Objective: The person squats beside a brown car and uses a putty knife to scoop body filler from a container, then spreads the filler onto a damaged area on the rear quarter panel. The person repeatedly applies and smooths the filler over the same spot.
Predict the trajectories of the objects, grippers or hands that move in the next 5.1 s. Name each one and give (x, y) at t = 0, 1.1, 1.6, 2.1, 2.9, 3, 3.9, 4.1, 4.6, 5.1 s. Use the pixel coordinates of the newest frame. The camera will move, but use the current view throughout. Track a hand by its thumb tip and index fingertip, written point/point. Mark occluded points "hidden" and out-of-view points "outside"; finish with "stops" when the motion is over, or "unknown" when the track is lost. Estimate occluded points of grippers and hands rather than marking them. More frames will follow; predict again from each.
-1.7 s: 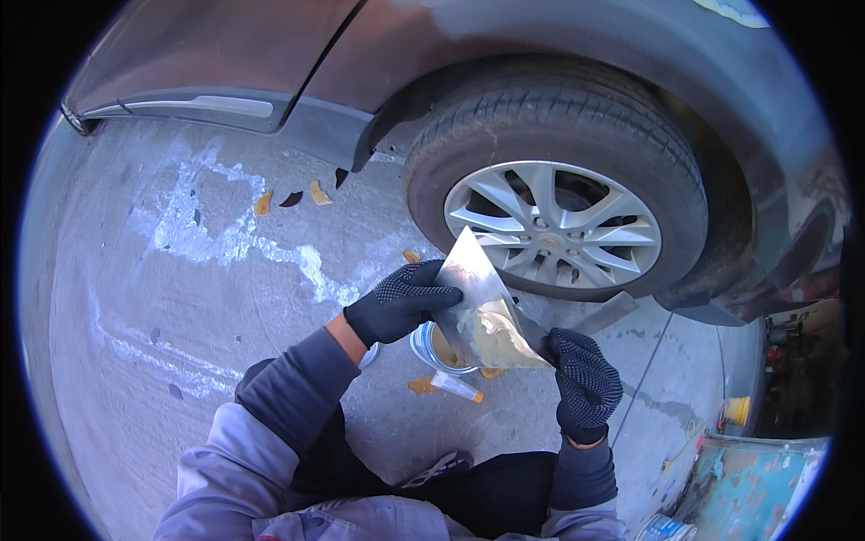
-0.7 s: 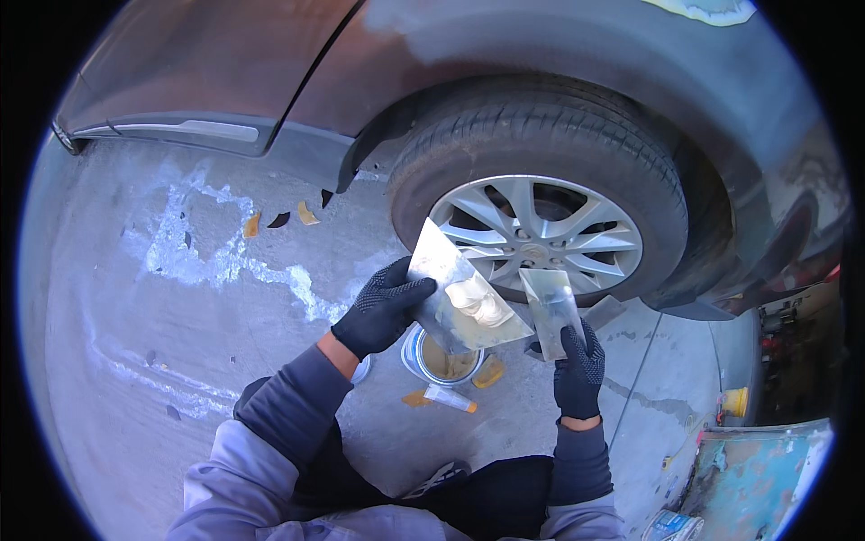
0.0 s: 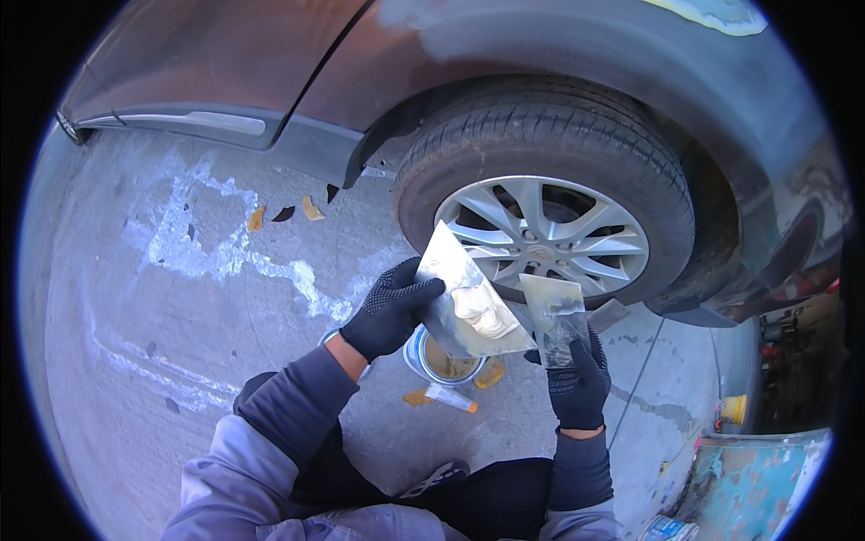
wide metal mixing blade: (465, 300) (452, 280) (467, 313) (469, 316) (461, 327) (461, 359) (427, 296) (419, 294) (360, 300) (381, 293)
narrow metal putty scraper: (557, 319) (545, 323) (549, 359) (522, 391) (524, 311) (519, 308) (414, 216) (407, 217) (349, 223) (368, 212)
round metal can lid: (362, 368) (362, 368) (362, 368) (362, 368) (362, 368) (362, 368) (362, 368) (362, 368) (345, 359) (387, 356)
left hand: (439, 284)/(446, 261) (420, 263)/(428, 246) (440, 287)/(451, 267) (446, 291)/(451, 272) (444, 292)/(453, 281) (456, 336)/(460, 318) (402, 273)/(404, 260) (390, 270)/(395, 259) (330, 277)/(338, 266) (346, 270)/(357, 256)
right hand: (570, 346)/(566, 320) (563, 340)/(555, 320) (503, 365)/(506, 340) (510, 357)/(487, 359) (517, 339)/(518, 324) (523, 336)/(522, 323) (458, 411)/(471, 396) (470, 393)/(481, 391) (365, 360)/(374, 364) (354, 342)/(363, 322)

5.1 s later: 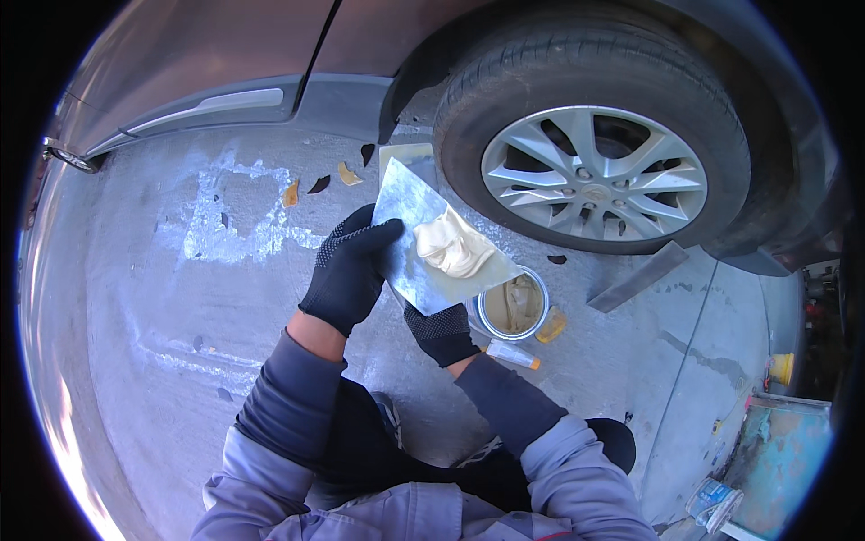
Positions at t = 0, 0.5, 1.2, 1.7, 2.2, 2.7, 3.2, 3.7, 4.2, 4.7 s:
wide metal mixing blade: (434, 245) (454, 237) (493, 279) (505, 317) (506, 328) (475, 346) (497, 296) (508, 290) stops
narrow metal putty scraper: (409, 160) (427, 148) (502, 196) (523, 262) (535, 277) (531, 295) (537, 277) stops
round metal can lid: (456, 312) (516, 300) (539, 305) stops
hardener tube: (511, 353) (511, 353) (511, 354) (514, 361) (535, 369) (634, 334) (645, 349) (597, 365) (541, 359) (529, 349)
orange tube cap: (535, 364) hidden hidden (525, 372) (548, 367) (646, 327) (630, 315) (575, 330) (546, 335) (513, 339)
left hand: (392, 224)/(403, 210) (407, 214)/(417, 196) (480, 258)/(479, 246) (502, 300)/(502, 293) (508, 313)/(509, 308) (483, 329)/(486, 315) (501, 275)/(499, 258) (552, 336)/(547, 326) (514, 348)/(510, 336) (504, 336)/(512, 309)
right hand: (408, 304)/(416, 281) (508, 344)/(505, 327) (529, 366)/(538, 355) (522, 377)/(531, 363) (542, 380)/(546, 367) (636, 338)/(637, 316) (632, 318)/(615, 311) (576, 321)/(548, 334) (508, 373)/(510, 337) (508, 370)/(513, 341)

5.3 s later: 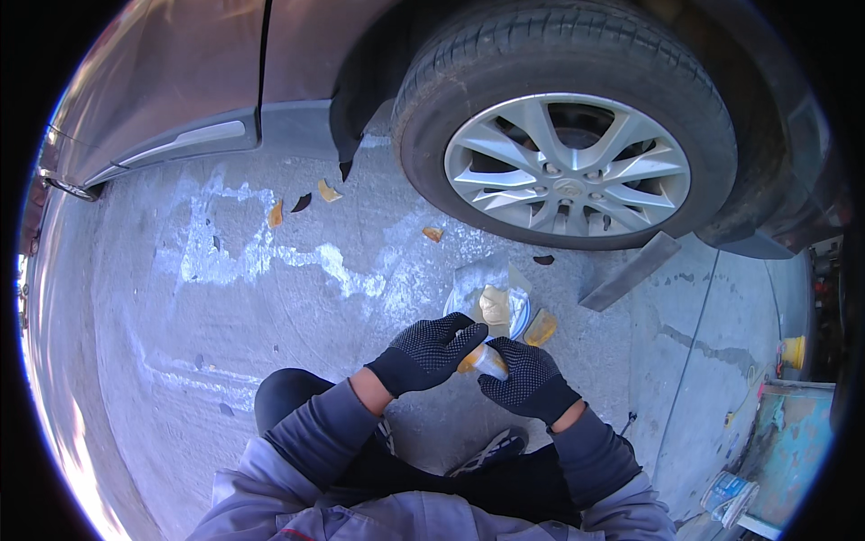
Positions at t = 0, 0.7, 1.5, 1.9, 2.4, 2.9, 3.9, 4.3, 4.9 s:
hardener tube: (489, 362) (488, 352) (516, 326) (517, 324) (519, 325) (518, 326) (519, 331) (519, 334) (527, 348)
left hand: (477, 348)/(480, 330) (457, 321)/(458, 311) (440, 311)/(446, 295) (445, 307)/(446, 294) (456, 294)/(445, 293) (445, 307)/(448, 298) (462, 296)/(451, 292) (462, 297)/(451, 292) (449, 309)/(453, 295)
right hand: (481, 383)/(488, 349) (481, 370)/(492, 345) (513, 321)/(530, 329) (515, 320)/(522, 325) (512, 318)/(528, 324) (514, 317)/(525, 323) (515, 320)/(516, 321) (516, 326)/(513, 326) (517, 337)/(524, 338)

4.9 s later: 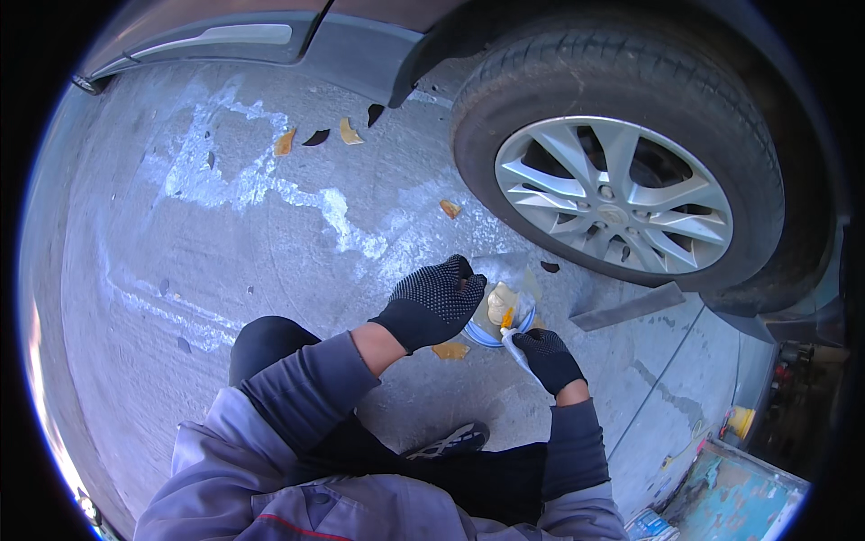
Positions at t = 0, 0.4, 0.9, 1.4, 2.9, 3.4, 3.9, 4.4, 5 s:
wide metal mixing blade: (499, 295) (499, 295) (499, 295) (499, 295) (499, 295) (499, 295) (499, 295) (481, 294) (489, 274)
hardener tube: (519, 353) (519, 357) (523, 356) (538, 373) (533, 389) (539, 368) (525, 392) (533, 351) hidden
orange tube cap: hidden hidden hidden (482, 316) (522, 361) (534, 336) (515, 368) hidden hidden
left hand: (457, 297)/(465, 283) (458, 295)/(464, 284) (455, 293)/(461, 283) (474, 319)/(495, 297) (527, 363)/(559, 322) (493, 310)/(509, 292) (531, 361)/(527, 351) (478, 265)/(459, 255) (472, 252)/(467, 252)
right hand: (514, 341)/(517, 341) (513, 337)/(517, 346) (516, 335)/(518, 350) (534, 366)/(529, 349) (537, 383)/(532, 365) (544, 346)/(541, 350) (520, 391)/(518, 368) (543, 325)/(542, 323) (555, 295)/(550, 293)

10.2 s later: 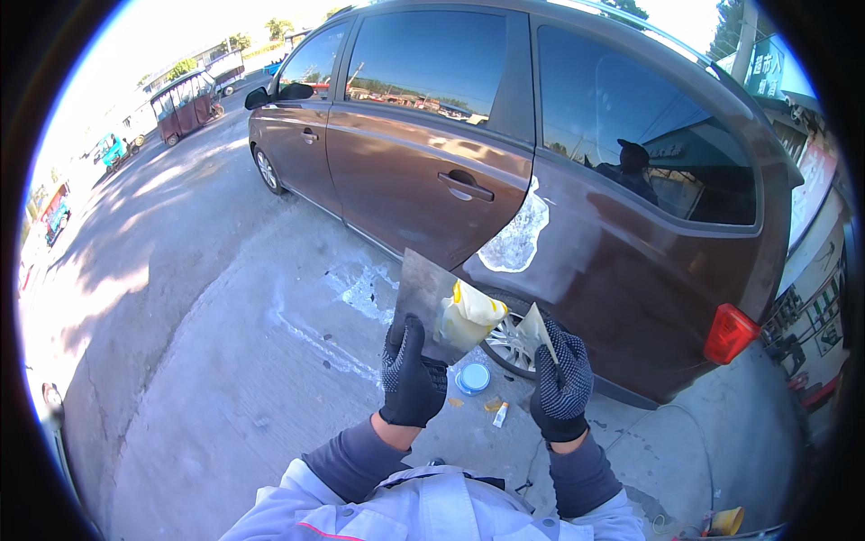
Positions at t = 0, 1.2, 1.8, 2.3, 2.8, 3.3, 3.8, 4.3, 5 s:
wide metal mixing blade: (443, 308) (436, 315) (463, 327) (490, 361) (436, 319) (450, 302) (452, 300) (434, 300) (468, 299)
narrow metal putty scraper: (537, 334) (516, 365) (521, 337) (557, 324) (505, 355) (495, 337) (555, 325) (523, 326) (473, 351)
left hand: (438, 337)/(431, 312) (404, 312)/(421, 307) (432, 336)/(443, 321) (470, 366)/(473, 359) (407, 319)/(414, 309) (422, 320)/(431, 301) (418, 312)/(432, 299) (402, 306)/(414, 290) (451, 328)/(456, 306)
right hand: (536, 357)/(536, 331) (523, 377)/(522, 357) (531, 339)/(530, 329) (573, 330)/(567, 314) (520, 360)/(517, 344) (505, 366)/(508, 339) (561, 341)/(565, 321) (529, 340)/(527, 319) (477, 367)/(474, 338)

